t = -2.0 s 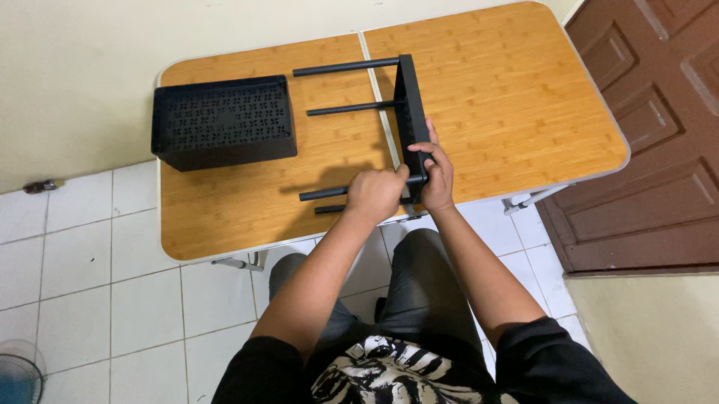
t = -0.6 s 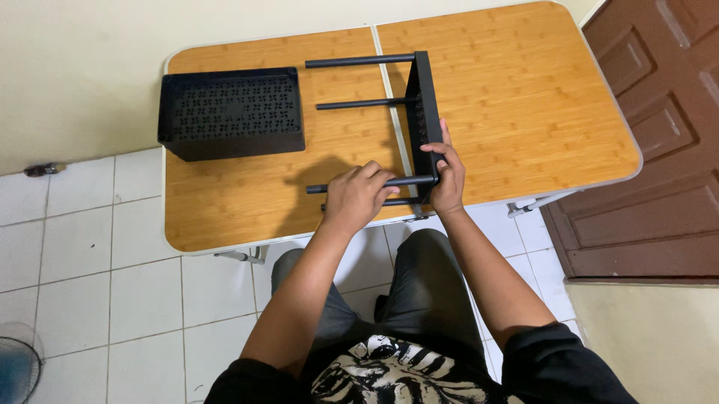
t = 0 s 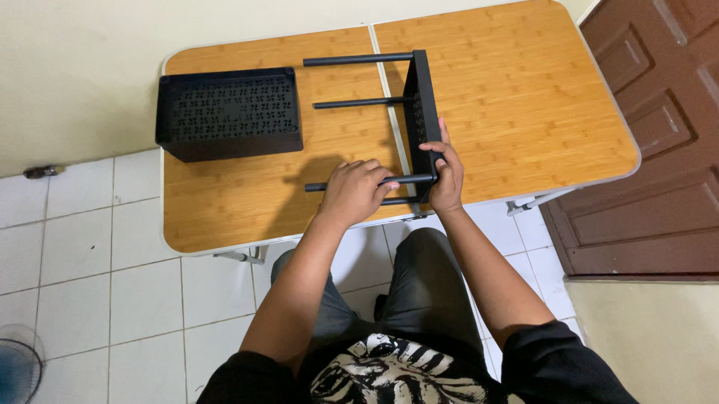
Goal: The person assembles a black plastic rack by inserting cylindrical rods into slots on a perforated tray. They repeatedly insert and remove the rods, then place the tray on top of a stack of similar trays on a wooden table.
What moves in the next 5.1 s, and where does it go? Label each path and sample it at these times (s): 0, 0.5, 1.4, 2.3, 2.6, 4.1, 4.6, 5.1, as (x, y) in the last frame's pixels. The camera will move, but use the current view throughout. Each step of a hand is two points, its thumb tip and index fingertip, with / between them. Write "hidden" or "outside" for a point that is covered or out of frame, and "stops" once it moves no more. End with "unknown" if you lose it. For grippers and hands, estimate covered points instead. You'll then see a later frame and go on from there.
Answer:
black cylindrical rod: (370, 182) (371, 181) (370, 183) (371, 186) (370, 178) (355, 166) (282, 192) (219, 170)
left hand: (397, 186)/(389, 180) (387, 189)/(383, 178) (389, 189)/(384, 178) (384, 192)/(381, 178) (382, 186)/(381, 174) (294, 182)/(282, 162) (208, 199)/(196, 190) (149, 184)/(135, 169)
right hand: (441, 163)/(421, 149) (442, 164)/(423, 149) (441, 164)/(421, 150) (443, 163)/(422, 149) (443, 162)/(422, 149) (429, 159)/(435, 141) (361, 187)/(367, 172) (296, 168)/(291, 150)

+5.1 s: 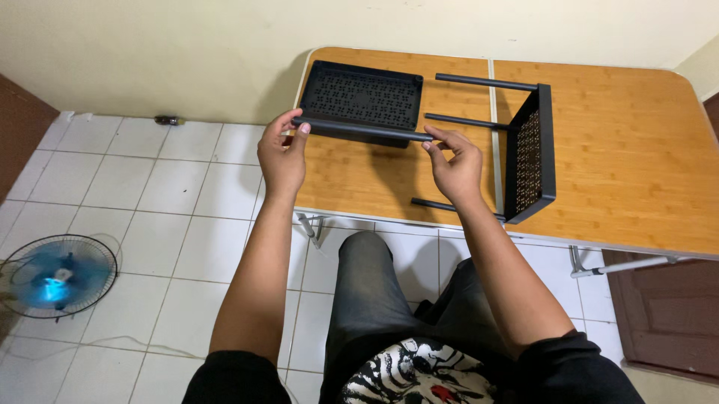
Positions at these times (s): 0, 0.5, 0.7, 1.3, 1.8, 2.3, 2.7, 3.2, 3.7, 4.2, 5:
black perforated tray: (529, 155) (529, 155) (529, 155) (529, 155) (529, 155) (529, 155) (529, 155) (526, 149) (538, 156) (547, 147) (534, 140)
black cylindrical rod: (363, 129) (348, 103) (350, 103) (352, 108) hidden hidden hidden hidden hidden hidden hidden
black cylindrical rod: (447, 206) (447, 206) (447, 206) (447, 206) (447, 206) (447, 206) (447, 206) (446, 208) (454, 213) (466, 182) (466, 140)
left hand: (307, 126)/(301, 112) (299, 99)/(291, 87) (305, 104)/(297, 90) (316, 114)/(304, 100) (330, 110)/(320, 84) (418, 124)/(419, 95) (457, 186)/(462, 168) (448, 216)/(456, 202) (460, 219)/(470, 207) (472, 195)/(484, 180) (510, 153)/(523, 131)
right hand: (425, 144)/(427, 127) (398, 115)/(396, 103) (395, 114)/(395, 104) (397, 114)/(393, 111) (416, 111)/(416, 99) (520, 116)/(528, 103) (546, 173)/(574, 153) (510, 208)/(525, 198) (536, 207)/(564, 190) (565, 169)/(601, 138) (570, 97)/(567, 76)

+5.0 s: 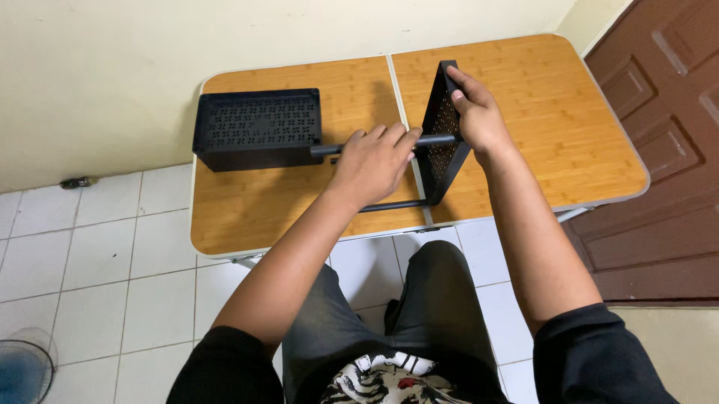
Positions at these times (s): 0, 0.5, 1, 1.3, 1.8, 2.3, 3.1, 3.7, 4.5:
left hand: (407, 158)/(414, 134) (421, 144)/(421, 134) (421, 142)/(421, 134) (422, 141)/(421, 140) (408, 143)/(412, 139) (408, 147)/(416, 138) (409, 146)/(421, 146) (410, 156)/(417, 157) (422, 144)/(432, 133)

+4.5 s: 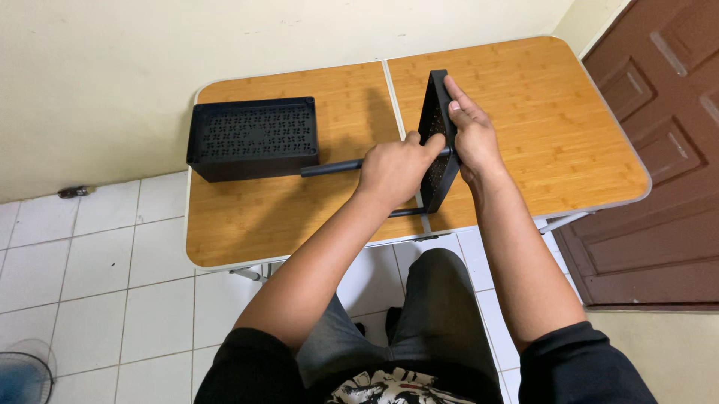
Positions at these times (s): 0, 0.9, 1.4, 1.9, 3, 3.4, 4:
left hand: (415, 159)/(426, 147) (412, 165)/(422, 157) (405, 165)/(410, 141) (397, 155)/(402, 148) (398, 166)/(401, 164) (404, 164)/(417, 138) (399, 162)/(403, 152)

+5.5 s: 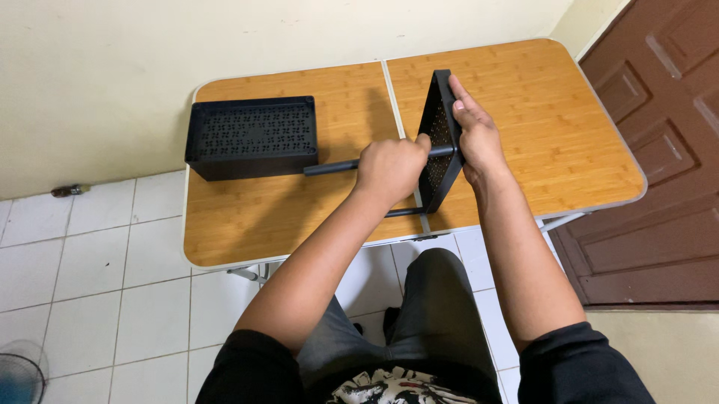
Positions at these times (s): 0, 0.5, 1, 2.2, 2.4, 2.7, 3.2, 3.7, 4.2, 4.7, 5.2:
black cylindrical rod: (379, 160) (376, 158) (375, 157) (373, 163) (373, 159) (374, 155) (375, 153) (377, 151) (376, 152) (360, 154) (352, 157)
left hand: (407, 160)/(414, 152) (406, 166)/(415, 162) (406, 170)/(408, 161) (411, 171)/(418, 165) (411, 167)/(412, 162) (418, 162)/(420, 141) (429, 167)/(401, 151) (423, 158)/(414, 144) (418, 151)/(405, 150) (402, 148)/(388, 149) (391, 157)/(393, 147)
right hand: (457, 102)/(449, 76) (453, 103)/(447, 77) (454, 102)/(448, 76) (452, 105)/(445, 79) (454, 104)/(446, 79) (457, 102)/(449, 78) (457, 101)/(450, 76) (459, 100)/(451, 76) (457, 101)/(448, 77) (457, 104)/(443, 92) (456, 111)/(451, 96)

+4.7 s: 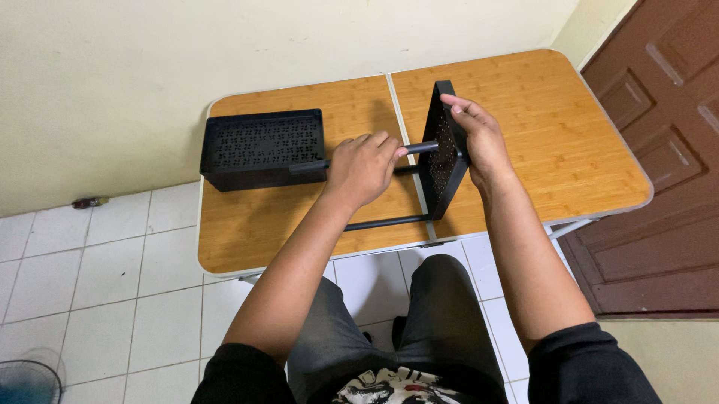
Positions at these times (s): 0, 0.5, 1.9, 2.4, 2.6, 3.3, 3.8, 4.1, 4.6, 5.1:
black cylindrical rod: (364, 157) (356, 159) (321, 166) (263, 178) (256, 175) (262, 165) (269, 164) (270, 162) hidden hidden
left hand: (404, 151)/(391, 153) (392, 159)/(395, 150) (255, 187)/(248, 172) (193, 195)/(182, 177) (183, 189)/(179, 173) (216, 173)/(204, 160) (233, 177)/(218, 161) (236, 176)/(221, 162) (243, 172)/(225, 154) (272, 170)/(251, 143)
right hand: (455, 109)/(442, 98) (453, 115)/(449, 101) (396, 161)/(390, 143) (345, 173)/(335, 156) (333, 171)/(326, 158) (316, 167)/(311, 159) (310, 161)/(308, 156) (309, 158)/(307, 156) (316, 155)/(315, 139) (341, 155)/(341, 130)

